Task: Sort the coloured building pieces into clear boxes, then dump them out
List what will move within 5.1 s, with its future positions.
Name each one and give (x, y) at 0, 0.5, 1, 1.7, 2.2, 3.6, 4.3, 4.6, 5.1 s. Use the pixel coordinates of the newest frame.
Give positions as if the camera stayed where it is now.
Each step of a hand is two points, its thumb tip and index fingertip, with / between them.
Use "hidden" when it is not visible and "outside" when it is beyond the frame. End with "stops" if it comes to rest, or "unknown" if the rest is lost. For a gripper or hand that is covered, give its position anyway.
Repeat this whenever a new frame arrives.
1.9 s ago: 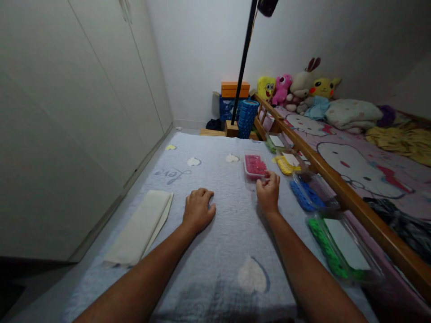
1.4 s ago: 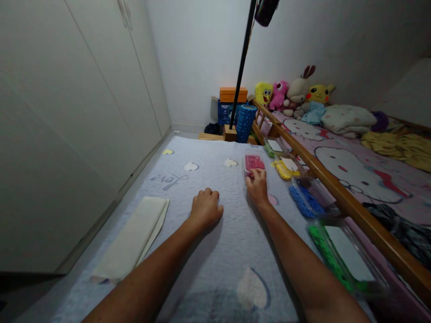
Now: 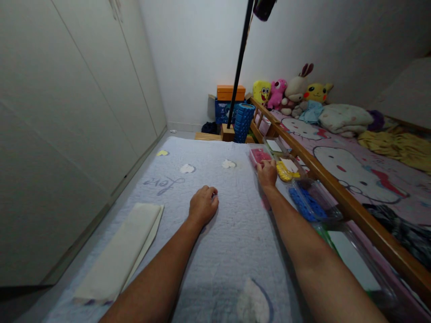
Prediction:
clear plastic box: (352, 264) (352, 264) (352, 264) (352, 264) (352, 264) (345, 267) (317, 259) (277, 235) (243, 217)
clear lid with white label: (353, 259) (353, 259) (353, 259) (353, 259) (353, 259) (346, 261) (317, 251) (278, 227) (243, 208)
green building pieces: (326, 237) (326, 237) (326, 237) (326, 237) (326, 237) outside (370, 321) (305, 273) (245, 231)
left hand: (215, 197)/(217, 195) (215, 197)/(217, 195) (215, 198)/(217, 196) (215, 198)/(217, 195) (215, 197)/(217, 195) (214, 197)/(215, 195) (221, 199)/(224, 196) (224, 203)/(228, 199) (223, 207)/(222, 202)
right hand: (259, 164)/(258, 163) (260, 164)/(260, 163) (256, 172)/(258, 163) (256, 202)/(254, 194) (304, 220)/(303, 214) (309, 237)/(304, 226) (285, 236)/(277, 225) (252, 217)/(245, 211) (242, 195)/(240, 188)

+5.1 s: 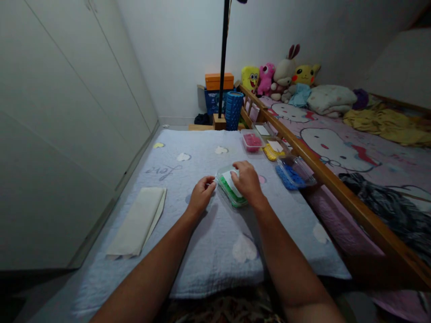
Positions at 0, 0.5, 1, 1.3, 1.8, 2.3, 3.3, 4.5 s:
clear plastic box: (234, 189) (233, 187) (233, 188) (230, 188) (226, 187) (227, 186) (224, 189) (205, 181)
clear lid with white label: (234, 183) (234, 182) (233, 183) (231, 183) (228, 182) (228, 180) (226, 177) (243, 173)
green building pieces: (231, 193) (230, 190) (230, 190) (227, 190) (223, 190) (224, 189) (222, 193) (205, 181)
left hand: (216, 183)/(216, 181) (224, 187)/(217, 178) (221, 185)/(215, 176) (217, 184)/(212, 176) (212, 180)/(210, 174) (213, 180)/(209, 175) (212, 179)/(209, 175) (200, 176)/(192, 171)
right hand: (232, 172)/(231, 168) (240, 171)/(238, 168) (239, 172)/(241, 170) (239, 172)/(240, 173) (238, 170)/(237, 171) (239, 169)/(238, 167) (240, 168)/(240, 165) (251, 171)/(253, 165)

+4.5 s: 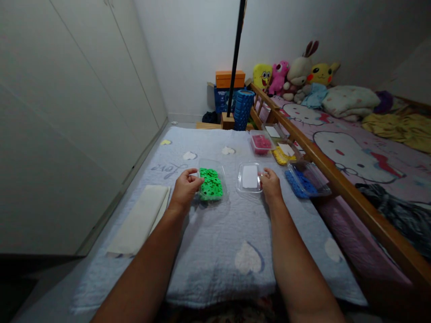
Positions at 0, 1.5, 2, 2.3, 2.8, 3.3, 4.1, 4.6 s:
clear plastic box: (211, 184) (224, 165) (211, 156) (218, 174) (221, 181) (219, 181) (220, 177) (218, 176)
clear lid with white label: (250, 177) (252, 170) (253, 168) (237, 169) (223, 177) (219, 176) (220, 173) (218, 172)
green building pieces: (211, 184) (231, 190) (222, 184) stops
left hand: (205, 178)/(198, 172) (228, 172)/(230, 171) (204, 168)/(205, 156) (206, 177)/(201, 170) (208, 178)/(207, 176) stops
right hand: (259, 174)/(261, 168) (264, 174)/(264, 169) (264, 171)/(266, 171) (250, 174)/(251, 172) (237, 179)/(237, 178) (231, 178)/(232, 180) (233, 177)/(233, 177) (230, 179)/(230, 177)

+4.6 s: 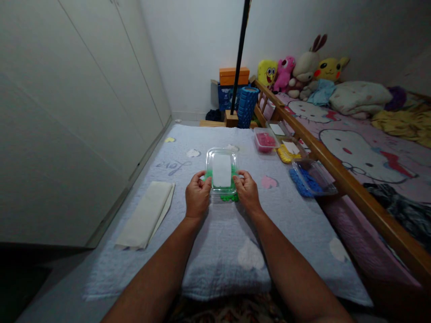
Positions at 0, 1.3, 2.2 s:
clear plastic box: (222, 173) (192, 167) (201, 160)
clear lid with white label: (222, 170) (192, 163) (201, 157)
left hand: (211, 177)/(208, 174) (177, 170)/(179, 168) (192, 169)/(188, 167)
right hand: (234, 176)/(234, 175) (204, 171)/(205, 163) (212, 166)/(214, 159)

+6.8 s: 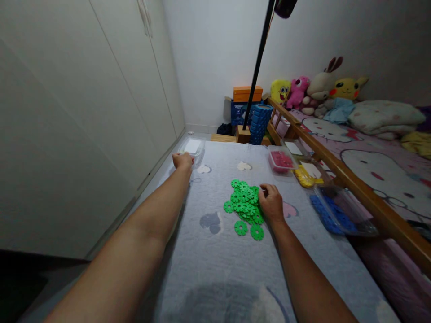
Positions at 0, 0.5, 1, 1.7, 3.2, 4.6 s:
green building pieces: (245, 205) (245, 205) (245, 205) (249, 203) (247, 201) (239, 197)
clear plastic box: (339, 213) (339, 213) (339, 213) (339, 213) (285, 208) (277, 214)
plain clear lid: (344, 208) (344, 208) (344, 208) (344, 208) (287, 202) (279, 206)
blue building pieces: (332, 215) (332, 215) (332, 215) (332, 215) (270, 202) (273, 216)
right hand: (261, 191)/(258, 187) (261, 191)/(257, 188) (260, 189)/(258, 189) (273, 188)/(268, 184) (271, 204)/(267, 196) (283, 186)/(280, 179)

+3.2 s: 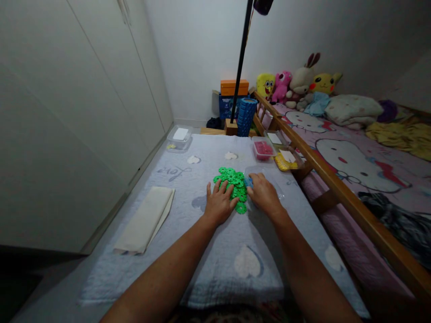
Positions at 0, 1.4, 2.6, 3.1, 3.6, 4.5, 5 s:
green building pieces: (232, 185) (225, 181) (225, 181) (225, 181) (225, 181) (230, 187) (230, 191)
clear plastic box: (263, 187) (256, 191) (249, 195) (218, 185) (202, 182) (216, 169) (231, 171)
plain clear lid: (264, 181) (257, 185) (266, 179) (265, 189) (267, 192) stops
blue building pieces: (251, 183) (253, 194) (248, 195) (217, 184) (201, 184) (218, 179) (233, 193)
left hand: (238, 199)/(236, 188) (243, 189)/(238, 183) (243, 189)/(236, 186) (214, 180)/(206, 173) (196, 180)/(194, 171) (209, 173)/(214, 165) (232, 180)/(234, 182)
right hand: (252, 185)/(249, 179) (262, 169)/(260, 164) (279, 171)/(282, 166) (276, 184)/(275, 178) (250, 184)/(246, 178) (229, 198)/(225, 194) (239, 193)/(235, 192)

